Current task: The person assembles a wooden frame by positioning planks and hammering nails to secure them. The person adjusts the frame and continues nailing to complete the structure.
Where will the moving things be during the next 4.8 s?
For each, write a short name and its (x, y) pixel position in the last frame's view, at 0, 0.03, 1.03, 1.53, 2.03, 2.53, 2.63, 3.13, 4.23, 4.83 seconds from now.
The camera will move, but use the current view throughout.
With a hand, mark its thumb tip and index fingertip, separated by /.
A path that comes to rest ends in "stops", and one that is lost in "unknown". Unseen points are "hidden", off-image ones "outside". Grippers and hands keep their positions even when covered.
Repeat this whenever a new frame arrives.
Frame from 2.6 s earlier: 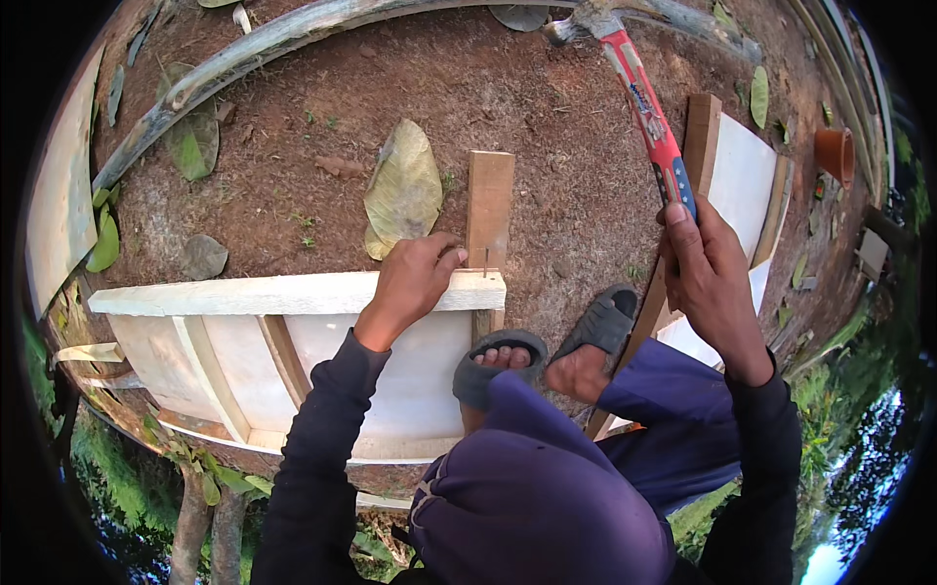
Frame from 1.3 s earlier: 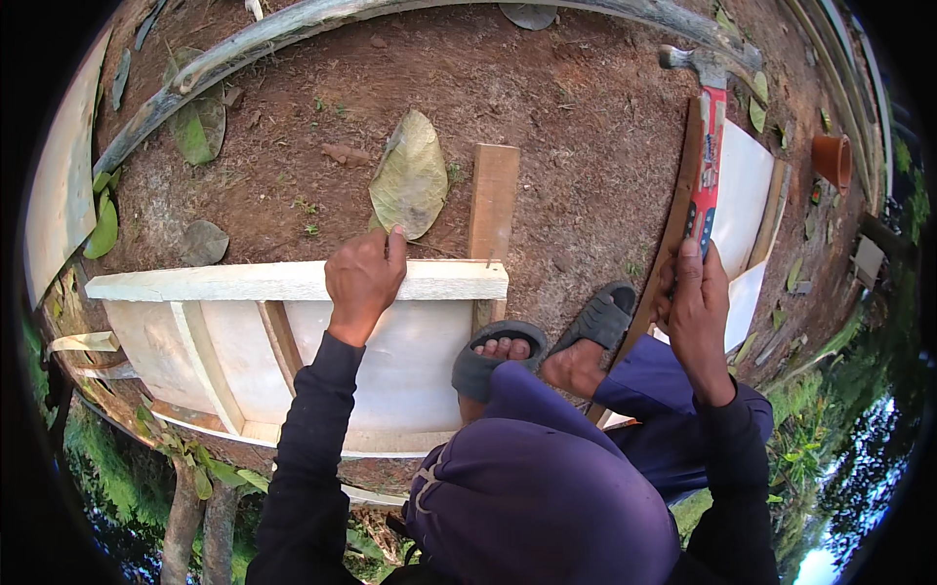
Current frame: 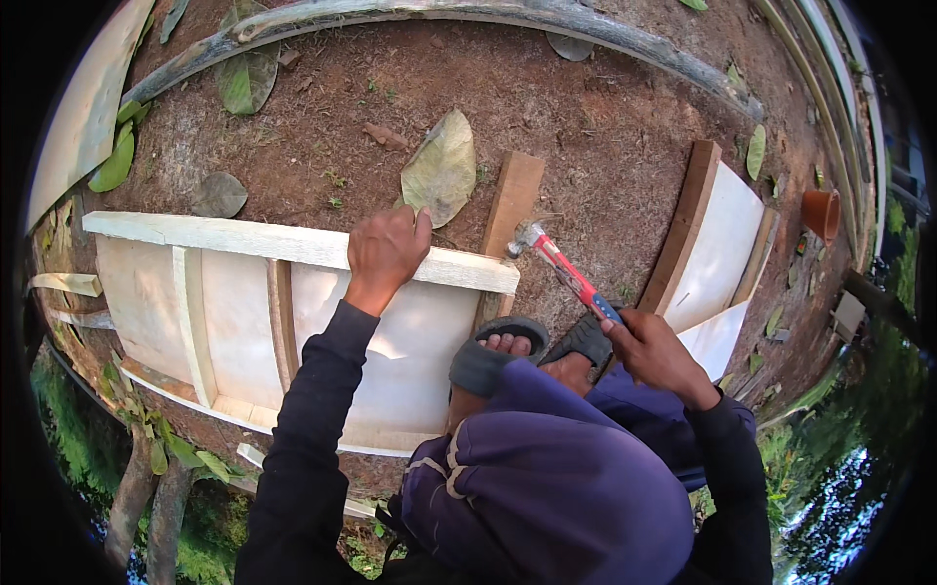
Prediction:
claw hammer with red and blue handle: (572, 278) (583, 262) (661, 182) (562, 283) (575, 287) (671, 368) (650, 390) (564, 444) (556, 453) (537, 446)
wooden frame with plywood panel and white rails: (293, 325) (292, 323) (296, 328) (296, 325) (289, 324) (271, 290) (356, 267) (378, 365) (278, 322) (333, 383)
left hand: (426, 209)/(408, 227) (426, 210)/(407, 227) (424, 209)/(406, 228) (426, 211)/(408, 230) (436, 226)/(404, 233) (412, 255)/(389, 230) (407, 253)/(381, 229) (406, 198)/(376, 173) (394, 175)/(373, 141) (439, 305)/(424, 244)
right hand: (631, 291)/(628, 310) (629, 294)/(628, 313) (649, 247)/(640, 275) (606, 305)/(619, 319) (602, 332)/(616, 341) (667, 411)/(670, 403) (648, 431)/(649, 426) (559, 469)/(556, 466) (549, 473)/(548, 473) (527, 469)/(525, 462)

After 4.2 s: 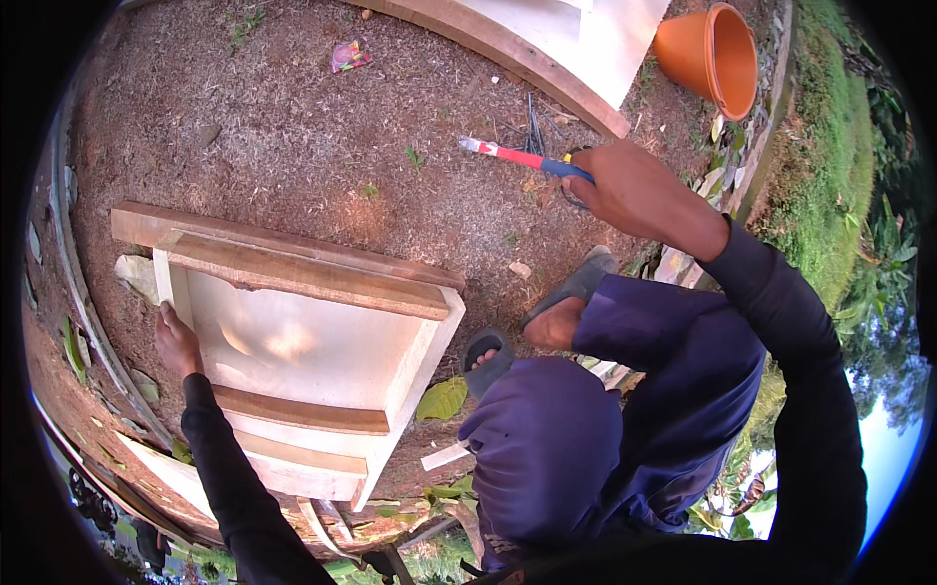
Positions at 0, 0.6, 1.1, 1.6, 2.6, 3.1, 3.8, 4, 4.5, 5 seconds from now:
claw hammer with red and blue handle: (524, 158) (550, 164) (527, 185) (490, 230) (482, 232) (477, 221) (503, 233) (527, 242) (526, 323) (485, 331)
wooden frame with plywood panel and white rails: (293, 395) (319, 393) (314, 391) (305, 402) (309, 394) stops
steel nail: hidden hidden hidden hidden (501, 254) (462, 309) (397, 255) (414, 258) (408, 259) (406, 254)
left hand: (164, 302)/(161, 303) (198, 315)/(160, 322) (431, 307)/(406, 288) (372, 284)/(338, 269) (499, 262)/(497, 247) (461, 308)/(463, 307) (398, 264)/(394, 259) (407, 269)/(403, 263) (413, 265)/(401, 262) (404, 261)/(394, 261)
right hand: (577, 185)/(589, 182) (591, 196)/(589, 188) (557, 226)/(555, 202) (541, 231)/(543, 215) (510, 257)/(510, 249) (513, 242)/(507, 221) (546, 254)/(548, 238) (554, 288)/(561, 278) (526, 367)/(530, 367) (468, 367)/(459, 359)

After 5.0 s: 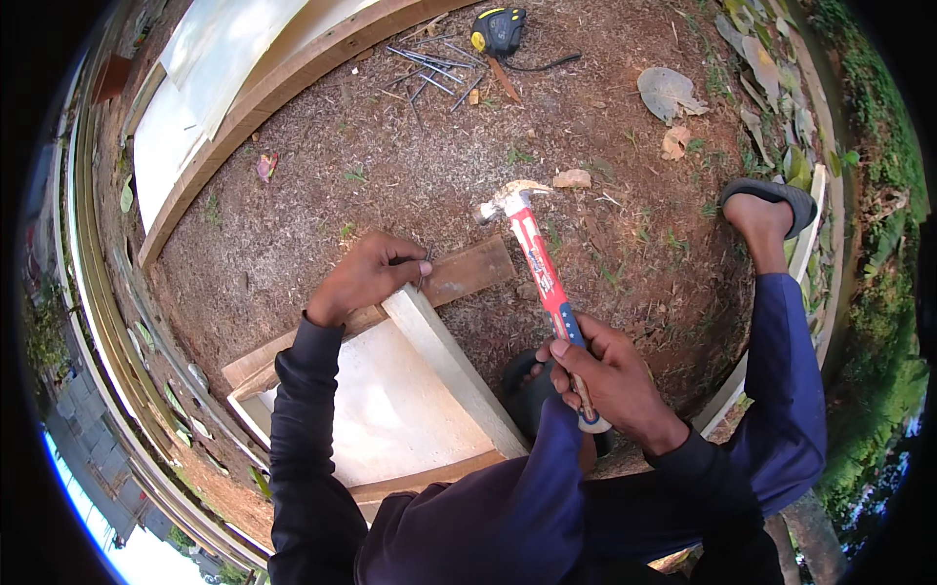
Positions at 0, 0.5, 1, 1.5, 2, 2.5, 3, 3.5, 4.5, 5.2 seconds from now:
claw hammer with red and blue handle: (546, 281) (526, 300) (540, 297) (552, 311) (535, 308) (544, 305) (535, 306) (553, 294) (521, 315) (602, 289)
steel nail: (426, 260) (447, 260) (451, 265) (449, 263) (447, 261) (449, 260) (455, 264) (453, 263) (454, 268) (546, 251)
left hand: (427, 269)/(422, 275) (429, 273)/(421, 277) (432, 279)/(432, 274) (434, 277)/(430, 276) (430, 277)/(426, 277) (430, 275)/(426, 271) (434, 278)/(434, 269) (431, 276)/(430, 271) (431, 282)/(434, 271) (364, 262)/(359, 278)
right hand: (555, 342)/(546, 339) (539, 352)/(526, 360) (548, 350)/(534, 357) (561, 358)/(549, 366) (551, 364)/(536, 367) (555, 359)/(542, 365) (547, 360)/(532, 361) (561, 349)/(546, 352) (547, 364)/(532, 364) (602, 335)/(589, 338)

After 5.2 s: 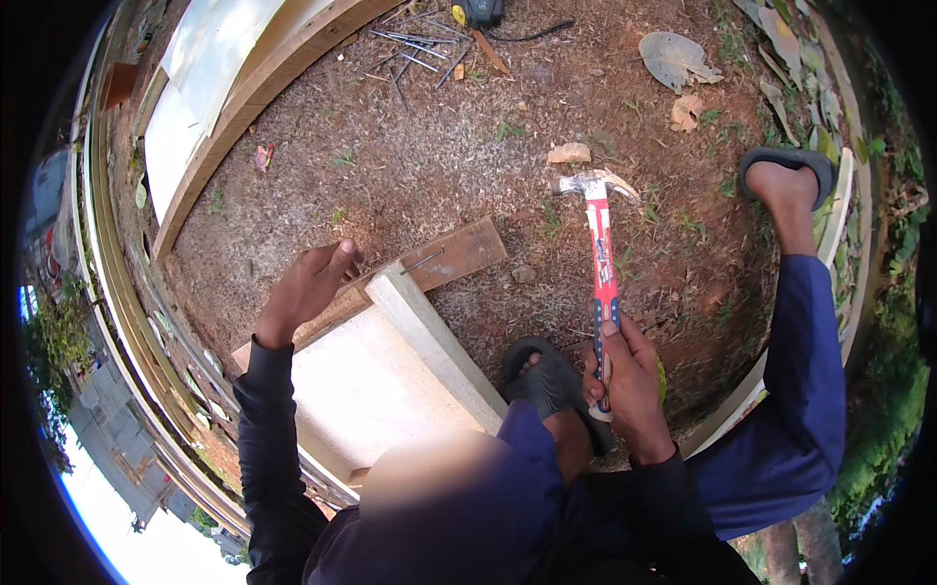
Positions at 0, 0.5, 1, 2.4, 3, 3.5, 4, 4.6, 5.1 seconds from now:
claw hammer with red and blue handle: (603, 272) (706, 364) (696, 333) (696, 209) (713, 239) (643, 263) (645, 290) (634, 283) (673, 278)
wooden frame with plywood panel and white rails: (381, 417) (394, 456) (425, 470) (438, 367) (456, 378) (435, 425) (419, 422) stops
left hand: (354, 245)/(354, 261) (374, 301)/(348, 282) (367, 312)/(347, 288) (451, 277)/(430, 243) (452, 270)/(430, 229) (471, 278)/(455, 237) (471, 288)/(454, 251) stops
right hand: (603, 323)/(590, 327) (690, 424)/(672, 420) (691, 393)/(672, 402) (697, 253)/(683, 273) (687, 297)/(673, 298) (651, 315)/(637, 326) (657, 332)/(643, 339) (658, 325)/(648, 341) (674, 328)/(661, 341)

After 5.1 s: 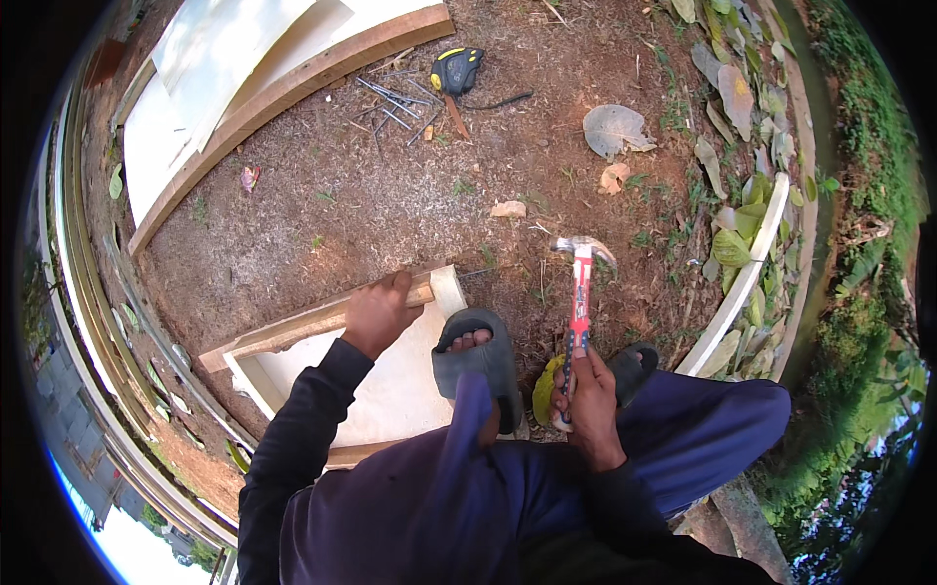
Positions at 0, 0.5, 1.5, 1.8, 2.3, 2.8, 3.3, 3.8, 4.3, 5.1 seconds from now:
claw hammer with red and blue handle: (580, 314) (651, 308) (565, 319) (567, 310) (556, 322) (640, 310) (588, 316) (530, 331) (645, 322) (656, 328)
right hand: (577, 352)/(567, 361) (621, 344)/(609, 351) (580, 345)/(570, 355) (579, 339)/(571, 350) (567, 355)/(559, 366) (636, 327)/(626, 329) (581, 343)/(568, 344) (569, 356)/(560, 363) (634, 340)/(620, 339) (602, 351)/(590, 349)

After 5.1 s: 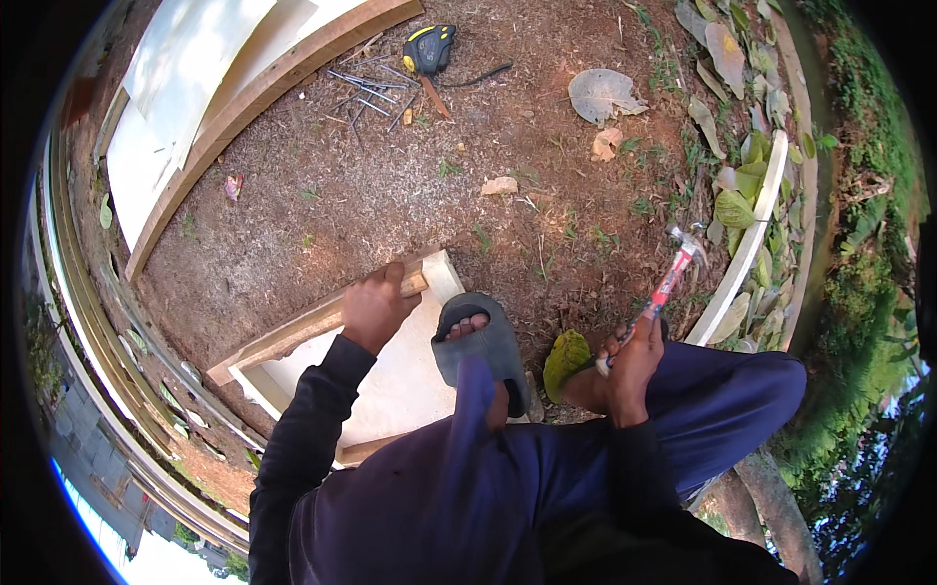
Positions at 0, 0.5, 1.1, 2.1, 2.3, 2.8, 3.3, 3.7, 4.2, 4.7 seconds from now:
claw hammer with red and blue handle: (662, 292) (512, 305) (562, 286) (570, 285) (574, 293) (563, 304) (536, 301) (534, 301) (523, 299) (535, 298)
wooden frame with plywood panel and white rails: (388, 408) (385, 412) (385, 412) (381, 375) stops
steel nail: hidden hidden hidden hidden (365, 104) (439, 209) (452, 247) (453, 249) stops
left hand: (415, 301)/(397, 272) (412, 304)/(396, 276) (411, 295)/(393, 271) (394, 120)/(389, 116) (378, 130)/(380, 106) (433, 219)/(435, 223) (447, 259)/(442, 259) (446, 261)/(438, 258) stops
right hand: (608, 322)/(596, 320) (594, 321)/(591, 301) (567, 314)/(562, 289) (567, 326)/(574, 299) (568, 334)/(576, 306) (556, 351)/(568, 319) (534, 359)/(541, 325) (533, 362)/(542, 324) (535, 358)/(535, 323) (544, 354)/(546, 322)

